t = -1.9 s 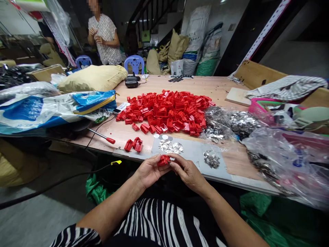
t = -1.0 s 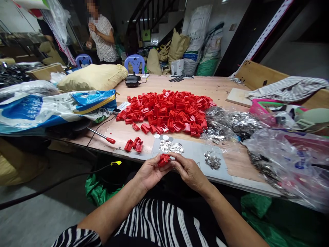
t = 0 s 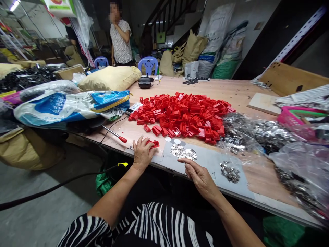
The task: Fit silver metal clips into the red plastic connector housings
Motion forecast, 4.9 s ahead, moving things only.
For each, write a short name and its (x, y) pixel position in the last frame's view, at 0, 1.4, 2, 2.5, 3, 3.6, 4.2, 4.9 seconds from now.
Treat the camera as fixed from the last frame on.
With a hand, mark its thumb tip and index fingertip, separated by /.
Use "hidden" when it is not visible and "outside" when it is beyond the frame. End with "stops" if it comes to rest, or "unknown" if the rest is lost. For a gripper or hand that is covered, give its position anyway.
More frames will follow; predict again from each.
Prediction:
red plastic connector housing: hidden hidden hidden (157, 137) (166, 157) (171, 169) (175, 167) (180, 173)
red plastic connector housing: hidden hidden (149, 130) (151, 133) (154, 138) stops
small yellow-handled screwdriver: hidden hidden hidden hidden (227, 168) (200, 158) (207, 161) (222, 161)
left hand: (156, 148)/(156, 147) (158, 141)/(156, 129) (162, 140)/(162, 131) (164, 147)/(166, 136) (169, 153)/(168, 153) (168, 160)/(171, 158) (172, 160)/(177, 158) (180, 170)/(180, 162)
right hand: (186, 163)/(178, 159) (187, 167)/(180, 164) (200, 168)/(191, 165) (205, 170)/(195, 166) (220, 168)/(217, 168) (198, 159)/(198, 159) (202, 161)/(201, 160) (215, 160)/(211, 157)

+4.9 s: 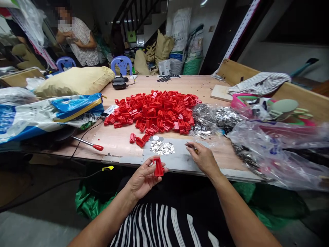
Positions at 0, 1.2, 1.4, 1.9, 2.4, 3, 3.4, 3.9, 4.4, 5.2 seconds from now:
red plastic connector housing: (158, 167) (159, 168) (159, 166) (160, 164) (159, 166) (160, 168) (161, 171) (161, 169) (164, 172) (157, 165)
small yellow-handled screwdriver: (193, 148) (202, 155) (200, 158) (182, 164) (173, 166) (177, 164) (175, 165) (176, 165) (175, 167) (180, 150)
small metal spring clip: hidden hidden (194, 159) (170, 163) (164, 165) hidden hidden hidden hidden hidden
left hand: (157, 165)/(158, 157) (161, 169)/(155, 161) (161, 167)/(156, 159) (166, 170)/(161, 158) (165, 171)/(162, 159) (166, 173)/(162, 161) (168, 174)/(166, 163) (167, 174)/(164, 162) (169, 177)/(167, 166) (162, 169)/(159, 159)
right hand: (188, 148)/(185, 146) (199, 156)/(198, 158) (198, 159)/(197, 160) (175, 164)/(174, 164) (167, 165)/(165, 168) (167, 165)/(170, 165) (165, 167)/(170, 166) (168, 167)/(170, 165) (168, 171)/(170, 168) (176, 152)/(177, 152)

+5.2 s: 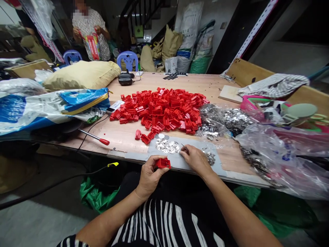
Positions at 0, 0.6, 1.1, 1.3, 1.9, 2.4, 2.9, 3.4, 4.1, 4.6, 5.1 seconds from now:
red plastic connector housing: (163, 163) (160, 161) (162, 163) (162, 162) (167, 160) (170, 163) (164, 154) (165, 154) (166, 157) (172, 164) (172, 165)
small yellow-handled screwdriver: (186, 150) (185, 148) (183, 148) (184, 147) (180, 159) (181, 161) (176, 162) (169, 162) (179, 160) (176, 161) (186, 156)
flat silver metal clip: hidden hidden hidden (179, 150) (173, 159) (175, 162) (168, 161) hidden hidden hidden hidden
left hand: (168, 167)/(165, 158) (167, 165)/(163, 157) (167, 166)/(164, 157) (166, 164)/(162, 155) (167, 158)/(165, 147) (170, 162)/(169, 151) (167, 162)/(168, 151) (167, 162)/(170, 151) (167, 156)/(163, 151) (163, 154)/(167, 155) (165, 156)/(163, 159)
right hand: (181, 152)/(182, 152) (181, 150)/(181, 151) (180, 150)/(181, 151) (181, 150)/(182, 151) (174, 161)/(172, 163) (174, 165)/(171, 161) (174, 162)/(169, 160) (172, 162)/(168, 162) (178, 161)/(171, 156) (174, 163)/(167, 154) (176, 158)/(169, 158)

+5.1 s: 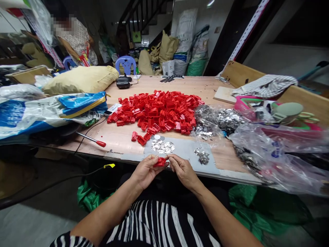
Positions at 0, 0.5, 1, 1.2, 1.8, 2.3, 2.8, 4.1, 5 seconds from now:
red plastic connector housing: (160, 162) (120, 141) stops
red plastic connector housing: (147, 137) (147, 137) (147, 137) (147, 137) (147, 137) (147, 137) (147, 137) hidden (161, 156)
small yellow-handled screwdriver: (180, 156) (188, 152) (195, 149) (194, 150) (192, 148) (191, 147) (190, 152) (186, 147) (184, 156)
flat silver metal clip: hidden hidden hidden hidden hidden (183, 149) (181, 152) (177, 154) (177, 154)
left hand: (159, 156)/(157, 159) (124, 141)/(123, 138) (139, 141)/(137, 132) (144, 141)/(142, 131) (130, 146)/(130, 138) (161, 151)/(160, 139) (181, 153)/(185, 152) (152, 137)/(151, 133) (162, 154)/(161, 148)
right hand: (170, 157)/(164, 158) (202, 153)/(201, 153) (194, 152)/(191, 151) (195, 153)/(191, 150) (191, 150)/(191, 149) (185, 148)/(186, 148) (184, 151)/(184, 151) (186, 147)/(185, 145) (178, 156)/(178, 158)

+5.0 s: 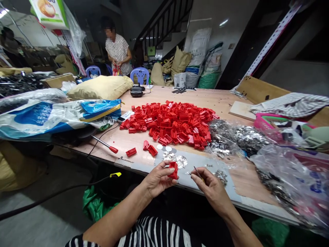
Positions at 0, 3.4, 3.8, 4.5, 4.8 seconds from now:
red plastic connector housing: (173, 171) (170, 168) (173, 173) (178, 182) (178, 180)
small yellow-handled screwdriver: (199, 175) (207, 181) (196, 181) (191, 185) (200, 180)
small metal spring clip: hidden (193, 177) (184, 174) (182, 178) hidden
left hand: (175, 169)/(173, 162) (178, 175)/(171, 163) (177, 179)/(174, 167) (181, 186)/(182, 175) (180, 185)/(180, 173)
right hand: (192, 174)/(192, 175) (197, 182)/(196, 178) (189, 179)/(188, 179) (187, 182)/(181, 181) (191, 180)/(186, 178)

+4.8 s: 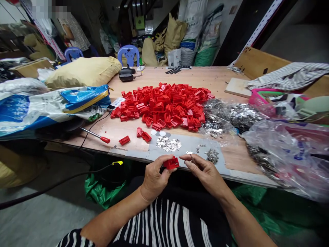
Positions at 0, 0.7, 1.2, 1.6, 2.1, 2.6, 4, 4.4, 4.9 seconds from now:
red plastic connector housing: (171, 163) (176, 168) (178, 176) (168, 161) (164, 161) (165, 158) (169, 157) stops
small yellow-handled screwdriver: (193, 161) (188, 163) (190, 170) (192, 156) (182, 143) (187, 147) (182, 161) (177, 163) (173, 161)
left hand: (174, 167)/(174, 156) (178, 171)/(180, 162) (182, 182)/(181, 170) (173, 166)/(167, 157) (168, 163)/(165, 155) (169, 161)/(165, 151) (173, 163)/(173, 152) stops
right hand: (184, 161)/(179, 160) (178, 165)/(183, 165) (185, 174)/(181, 169) (183, 155)/(181, 153) (180, 146)/(181, 147) (182, 147)/(181, 148) (183, 163)/(176, 158) (180, 163)/(175, 162) (176, 161)/(173, 161)

